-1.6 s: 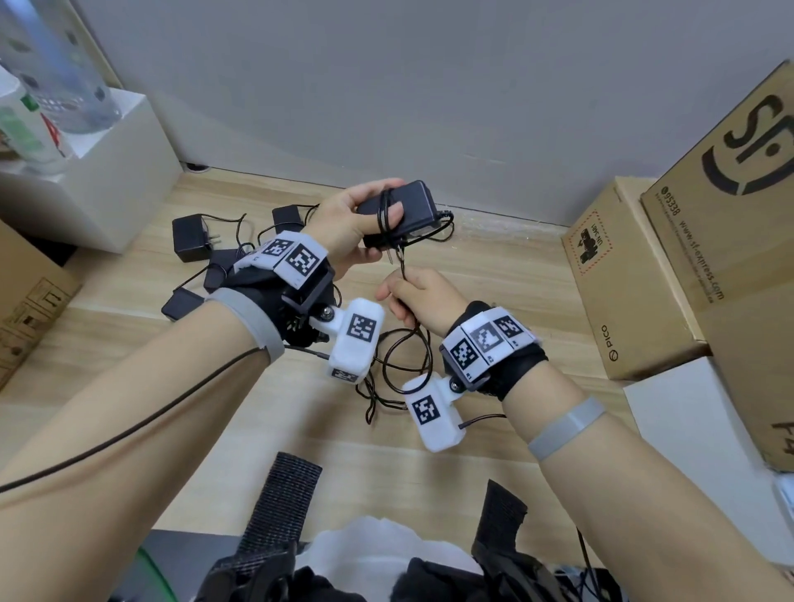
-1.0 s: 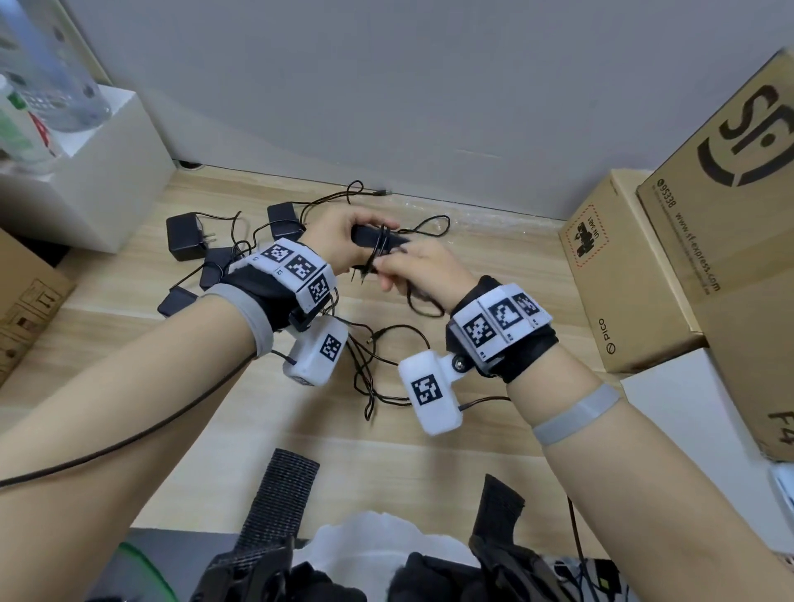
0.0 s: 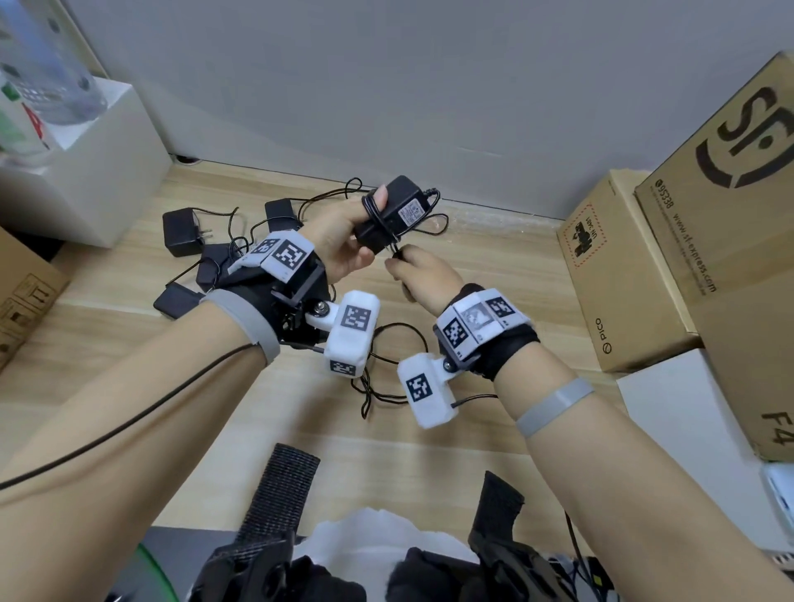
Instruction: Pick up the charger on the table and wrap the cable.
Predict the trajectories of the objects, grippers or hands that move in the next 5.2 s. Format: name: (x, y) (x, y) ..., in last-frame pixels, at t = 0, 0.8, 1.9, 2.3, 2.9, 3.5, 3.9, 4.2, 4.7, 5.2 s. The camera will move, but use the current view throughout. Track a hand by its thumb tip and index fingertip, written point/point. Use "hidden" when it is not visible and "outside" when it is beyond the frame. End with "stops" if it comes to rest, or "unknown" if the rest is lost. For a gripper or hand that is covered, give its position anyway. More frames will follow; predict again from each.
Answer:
black charger with cable: (393, 213) (381, 242) (385, 213) (376, 228) (376, 245) (384, 248) (396, 243) (397, 234) (393, 232) (394, 261)
left hand: (384, 189)/(392, 207) (386, 254)/(389, 220) (387, 211)/(384, 185) (388, 228)/(382, 195) (386, 239)/(386, 205) (377, 247)/(389, 211) (385, 235)/(393, 202) (388, 242)/(376, 208) (386, 232)/(383, 220) (376, 222)/(374, 217)
right hand: (382, 257)/(392, 275) (364, 275)/(407, 283) (382, 261)/(379, 290) (381, 265)/(371, 277) (414, 212)/(407, 220) (404, 235)/(404, 244) (409, 229)/(417, 240) (405, 229)/(403, 239) (406, 243)/(392, 227) (393, 242)/(404, 236)

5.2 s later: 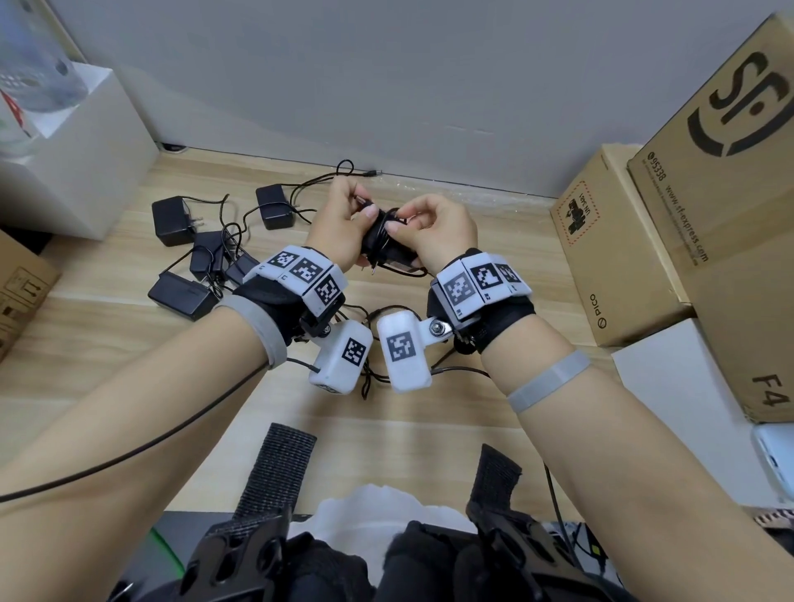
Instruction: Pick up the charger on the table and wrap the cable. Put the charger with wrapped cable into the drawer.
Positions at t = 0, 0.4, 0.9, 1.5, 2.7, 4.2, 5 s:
black charger with cable: (390, 241) (408, 267) (404, 291) (288, 372) outside hidden hidden
black charger with cable: (181, 294) (181, 294) (181, 294) (181, 294) hidden (175, 289) (185, 236)
left hand: (371, 202)/(368, 196) (385, 213)/(382, 202) (383, 235)/(379, 229) (292, 360)/(280, 351) outside (199, 284)/(159, 277) (211, 249)/(201, 218)
right hand: (388, 221)/(399, 214) (379, 244)/(387, 256) (381, 275)/(385, 271) (292, 362)/(286, 348) (143, 600)/(143, 592) (220, 291)/(208, 285) (222, 232)/(216, 203)

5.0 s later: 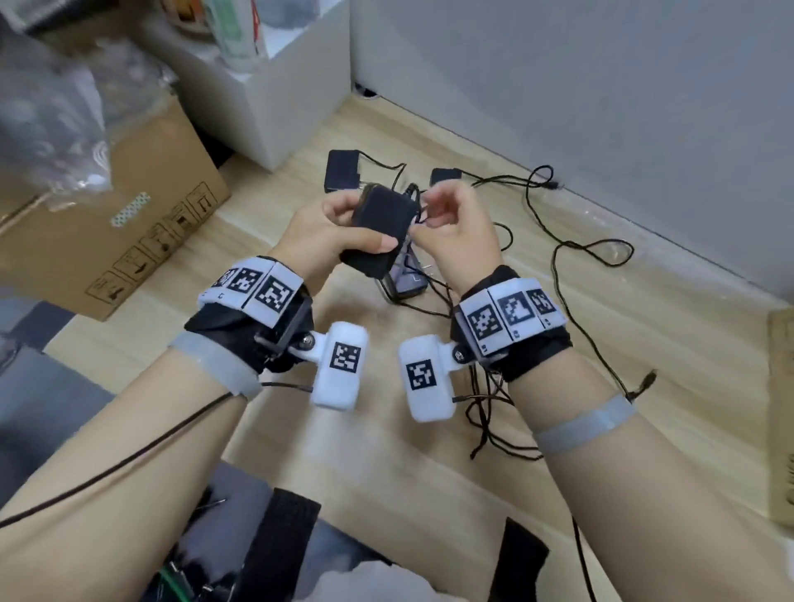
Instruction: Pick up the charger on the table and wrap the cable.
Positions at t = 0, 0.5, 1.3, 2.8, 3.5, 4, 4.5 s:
black charger with cable: (378, 230) (662, 262) (722, 301) (638, 359) (710, 295) (668, 303) (704, 387)
left hand: (395, 249)/(394, 206) (669, 249)/(678, 252) (728, 283)/(754, 252) (595, 375)/(641, 336) (698, 292)/(696, 281) (640, 319)/(647, 276) (678, 407)/(691, 339)
right hand: (407, 229)/(421, 200) (688, 226)/(725, 206) (640, 337)/(647, 352) (777, 271)/(768, 305) (651, 324)/(631, 368) (621, 345)/(608, 361) (689, 328)/(684, 345)

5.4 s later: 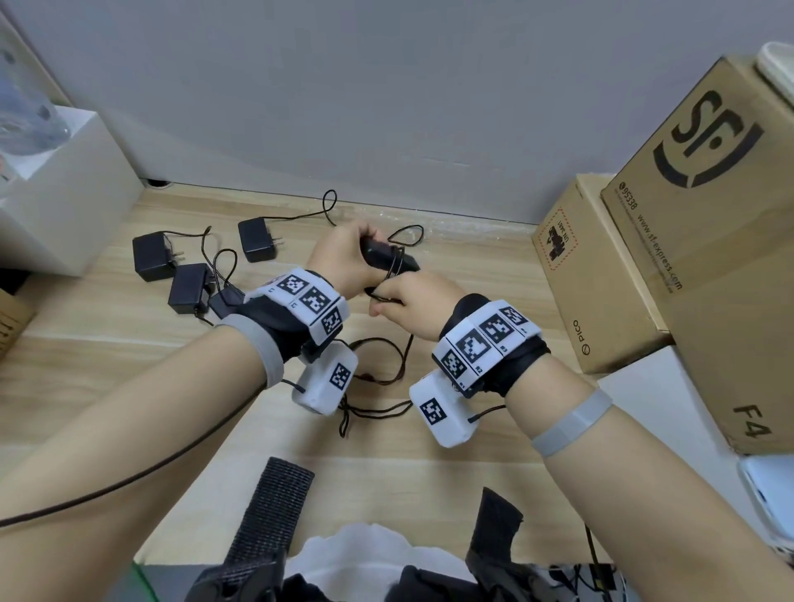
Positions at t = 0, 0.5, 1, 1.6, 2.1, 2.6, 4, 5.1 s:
black charger with cable: (390, 258) (386, 300) (400, 230) (386, 217) (396, 247) (401, 299) (378, 244) (395, 252)
left hand: (393, 277)/(386, 246) (392, 325)/(397, 280) (410, 224)/(406, 223) (381, 201)/(385, 216) (402, 262)/(389, 237) (406, 297)/(407, 275) (385, 237)/(374, 223) (391, 254)/(392, 233)
right hand: (375, 300)/(369, 311) (421, 267)/(410, 273) (382, 282)/(389, 284) (355, 311)/(391, 337) (369, 290)/(388, 316) (400, 254)/(414, 249) (402, 265)/(403, 264) (407, 253)/(407, 253)

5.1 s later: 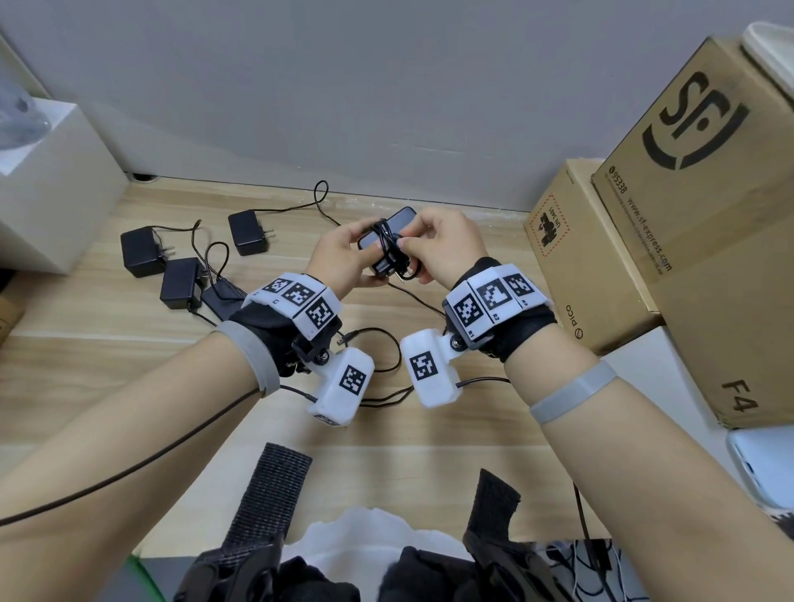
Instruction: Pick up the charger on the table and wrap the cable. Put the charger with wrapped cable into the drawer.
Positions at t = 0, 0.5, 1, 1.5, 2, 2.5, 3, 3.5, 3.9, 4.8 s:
black charger with cable: (388, 240) (387, 250) (393, 269) (392, 287) (362, 304) (174, 418) outside outside outside hidden
left hand: (385, 242)/(385, 221) (385, 245)/(378, 229) (378, 251)/(378, 241) (377, 255)/(378, 243) (347, 262)/(340, 244) (177, 443)/(149, 417) outside outside outside (56, 414)/(63, 400)
right hand: (401, 240)/(401, 240) (401, 248)/(395, 242) (376, 231)/(394, 226) (366, 279)/(365, 269) (340, 302)/(343, 290) (143, 413)/(137, 417) outside outside outside (99, 456)/(83, 461)

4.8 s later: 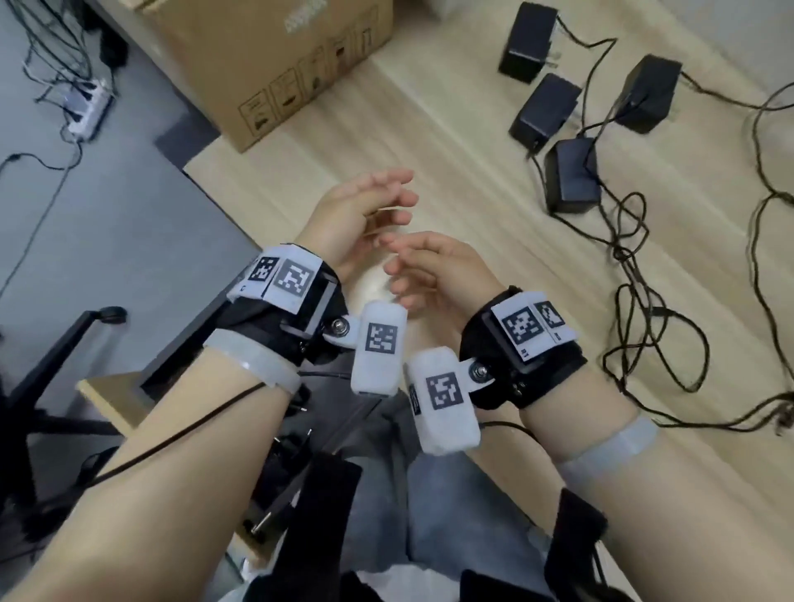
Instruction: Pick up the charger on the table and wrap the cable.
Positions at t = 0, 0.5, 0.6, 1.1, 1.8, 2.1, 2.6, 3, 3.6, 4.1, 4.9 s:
black charger with cable: (572, 175) (573, 176) (565, 177) (568, 187) (648, 138) (780, 130) outside outside (784, 244) outside (791, 191)
left hand: (398, 185)/(413, 175) (563, 162)/(560, 136) (542, 167)/(541, 139) (559, 194)/(561, 153) (703, 111)/(696, 121) outside outside outside (758, 278)/outside outside (766, 222)/outside
right hand: (401, 252)/(391, 247) (578, 191)/(587, 169) (564, 196)/(581, 169) (556, 197)/(573, 163) (737, 235)/(790, 169) outside outside/(754, 152) (783, 245)/(741, 250) outside outside/(789, 221) (736, 259)/(745, 292)

